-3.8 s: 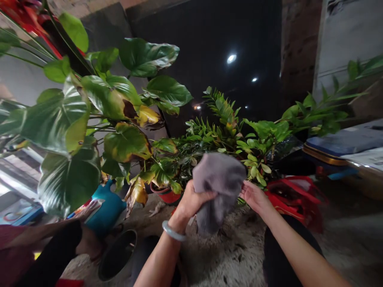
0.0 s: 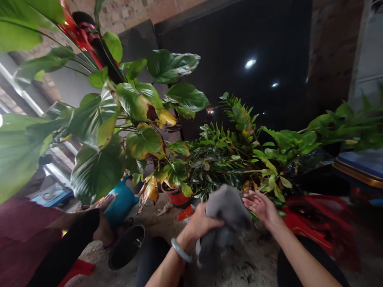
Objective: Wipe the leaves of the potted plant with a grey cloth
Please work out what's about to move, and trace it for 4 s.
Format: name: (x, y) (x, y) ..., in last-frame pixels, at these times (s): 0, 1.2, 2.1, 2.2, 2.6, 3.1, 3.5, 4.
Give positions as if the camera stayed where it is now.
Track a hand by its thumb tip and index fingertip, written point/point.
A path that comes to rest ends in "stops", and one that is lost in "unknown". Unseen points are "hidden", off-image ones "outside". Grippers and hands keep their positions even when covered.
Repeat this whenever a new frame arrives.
grey cloth: (224, 218) (219, 191) (223, 239) (224, 225) (215, 232) (196, 206) (184, 189) (193, 184)
left hand: (224, 224)/(222, 216) (218, 187)/(216, 180) (224, 232)/(224, 221) (223, 226)/(223, 216) (213, 228)/(212, 220) unknown

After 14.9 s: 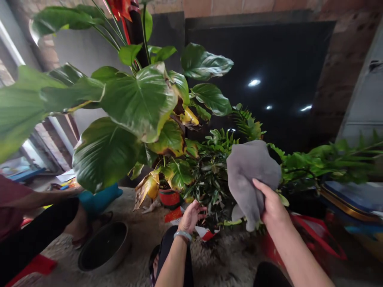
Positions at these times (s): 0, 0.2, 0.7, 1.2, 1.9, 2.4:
grey cloth: (250, 179) (239, 226) (240, 212) (244, 184) (231, 230) (234, 216)
left hand: (197, 199)/(198, 203) (197, 199)/(198, 203) (205, 205)/(204, 204) (208, 209)/(208, 206) (207, 208)/(206, 207) (196, 203)/(190, 200)
right hand: (251, 180)/(252, 178) (239, 207)/(238, 211) (238, 202)/(238, 203) (241, 187)/(242, 185) (230, 214)/(226, 218) (232, 203)/(231, 203)

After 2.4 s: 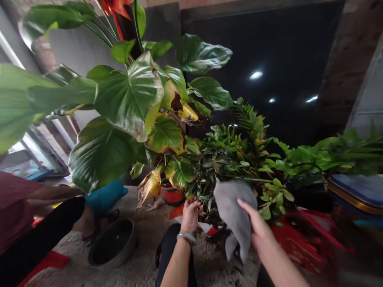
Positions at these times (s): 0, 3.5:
grey cloth: (236, 214) (233, 235)
right hand: (234, 201)/(233, 200) (239, 217)/(236, 219)

